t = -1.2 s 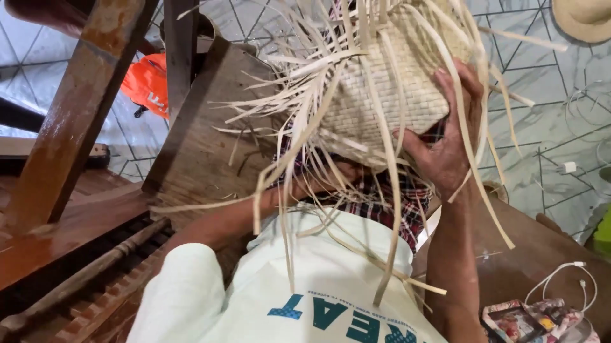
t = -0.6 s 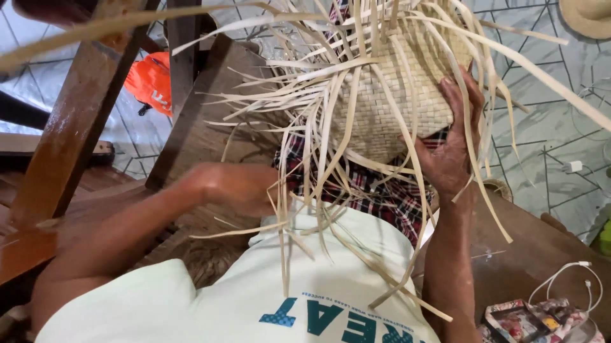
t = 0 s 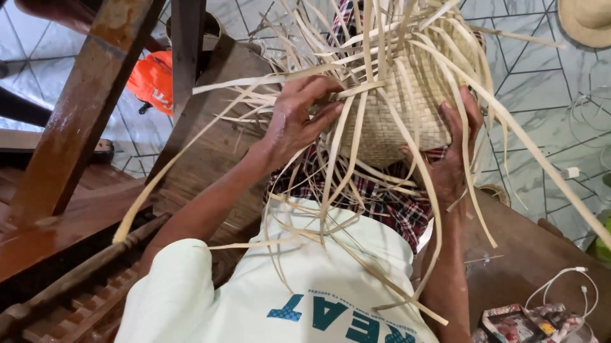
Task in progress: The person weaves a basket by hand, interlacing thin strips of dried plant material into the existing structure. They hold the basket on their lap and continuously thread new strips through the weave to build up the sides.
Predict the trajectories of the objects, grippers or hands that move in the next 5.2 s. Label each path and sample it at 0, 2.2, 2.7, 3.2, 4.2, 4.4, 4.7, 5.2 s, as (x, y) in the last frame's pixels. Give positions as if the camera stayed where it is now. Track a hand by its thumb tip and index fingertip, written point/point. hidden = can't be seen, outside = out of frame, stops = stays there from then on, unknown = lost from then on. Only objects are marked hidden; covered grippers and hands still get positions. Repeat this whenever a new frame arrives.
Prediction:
partly woven straw basket: (396, 95) (406, 114) (414, 125) (416, 128) (426, 132) (437, 128) (423, 131) (407, 127)
left hand: (342, 104)/(341, 89) (367, 152)/(373, 148) (375, 167)/(362, 171) (373, 171)/(378, 164) (381, 153)/(388, 149) (379, 154)/(374, 157) (384, 165)/(374, 167) (377, 168)/(375, 165)
right hand: (402, 144)/(444, 101) (464, 130)/(465, 101) (523, 107)/(530, 97) (373, 32)/(387, 24) (408, 122)/(406, 116) (460, 136)/(461, 145) (488, 75)/(501, 72) (399, 23)/(406, 16)

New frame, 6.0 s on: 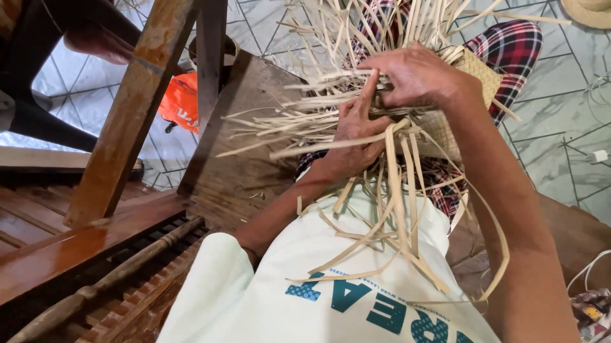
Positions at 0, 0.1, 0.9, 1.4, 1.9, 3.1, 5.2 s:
partly woven straw basket: (430, 95) (431, 100) (441, 87) (438, 96) (455, 102) (442, 106) (440, 102)
left hand: (396, 130)/(399, 129) (398, 131)/(395, 133) (400, 122)/(402, 123) (400, 116)/(398, 115) (399, 110)/(395, 113) (399, 120)/(402, 126) (397, 124)/(397, 124)
right hand: (384, 104)/(359, 67) (387, 97)/(359, 52) (373, 69)/(368, 55) (469, 75)/(459, 67) (413, 173)/(410, 151) (403, 94)/(426, 108) unknown

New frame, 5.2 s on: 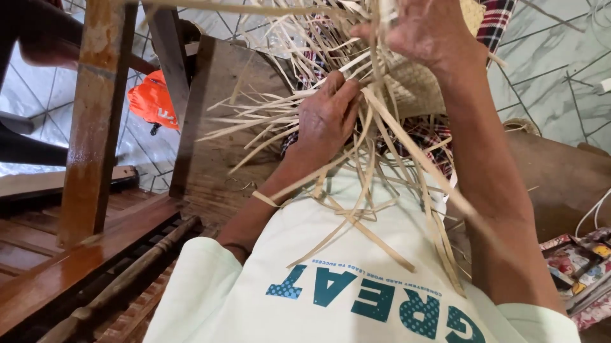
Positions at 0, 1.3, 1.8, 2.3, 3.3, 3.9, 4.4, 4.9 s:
partly woven straw basket: (401, 57) (417, 61) (409, 60) (413, 60) (402, 66) (401, 63) (413, 57) (405, 58)
left hand: (358, 91)/(358, 91) (374, 89)/(370, 94) (372, 89)/(369, 102) (386, 94)/(373, 108) (356, 83)/(364, 83) (348, 70)/(347, 72) (363, 69)/(361, 63) (353, 68)/(355, 69)

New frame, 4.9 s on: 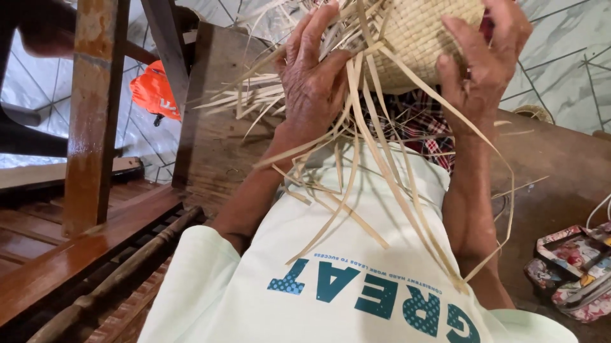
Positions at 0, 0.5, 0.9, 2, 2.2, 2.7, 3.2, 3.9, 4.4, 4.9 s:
partly woven straw basket: (406, 40) (397, 41) (390, 43) (394, 48) (393, 47) (401, 48) (395, 47) stops
left hand: (351, 53)/(353, 54) (347, 70)/(335, 80) (336, 66)/(335, 49) (338, 63)/(340, 44) (345, 62)/(343, 39) (347, 62)/(344, 53) (324, 69)/(331, 69) (340, 71)/(342, 72) (341, 68)/(342, 71) (344, 68)/(344, 76)
right hand: (446, 44)/(448, 15) (375, 60)/(390, 49) (381, 71)/(390, 51) (350, 63)/(349, 60) (355, 50)/(360, 42) (325, 57)/(330, 62) (343, 107)/(334, 96) (357, 116)/(344, 98) (362, 108)/(354, 104) (358, 69)/(362, 77)

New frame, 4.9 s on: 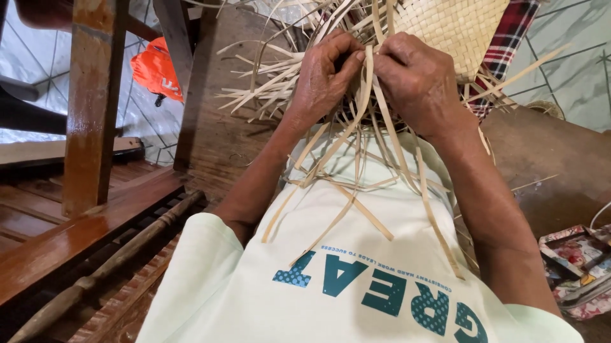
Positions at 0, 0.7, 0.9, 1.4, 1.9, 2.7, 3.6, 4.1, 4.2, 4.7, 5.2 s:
partly woven straw basket: (420, 33) (422, 39) (423, 39) (427, 39) (422, 34) (426, 39) (432, 43) (429, 44) (430, 44) (429, 44) (432, 40)
left hand: (362, 51)/(361, 60) (364, 58)/(367, 61) (364, 56)/(372, 53) (374, 60)/(373, 60) (368, 53)/(370, 55) (371, 62)/(379, 52) (388, 62)/(384, 56) (377, 53)/(379, 64) (384, 53)/(374, 70) (382, 57)/(380, 68) (386, 62)/(387, 65)
right hand: (377, 53)/(381, 63) (362, 35)/(363, 40) (379, 33)/(376, 32) (380, 42)/(383, 44) (396, 68)/(381, 71) (368, 32)/(382, 49) (390, 41)/(389, 47) (380, 114)/(384, 112) (389, 104)/(386, 107) (393, 72)/(392, 57) (367, 39)/(390, 46)

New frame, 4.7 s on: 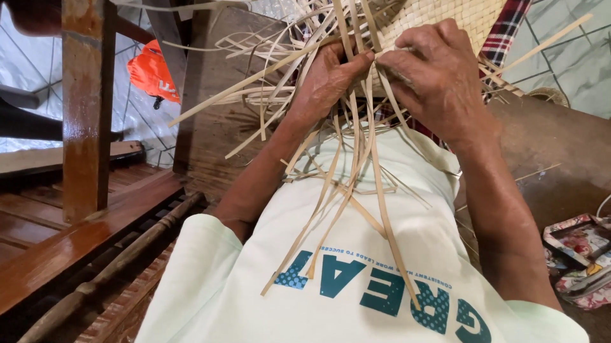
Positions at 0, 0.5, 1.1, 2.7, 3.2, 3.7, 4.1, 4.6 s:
left hand: (373, 53)/(372, 64) (377, 58)/(378, 61) (368, 51)/(367, 48) (357, 45)/(380, 46) (350, 39)/(374, 44) (377, 61)/(367, 49) (378, 67)/(378, 59) (338, 72)/(354, 59)
right hand: (385, 68)/(382, 53) (357, 35)/(381, 41) (374, 35)/(380, 39) (386, 49)/(386, 48) outside (432, 1)/(413, 11) (330, 77)/(339, 51) (326, 65)/(330, 54)

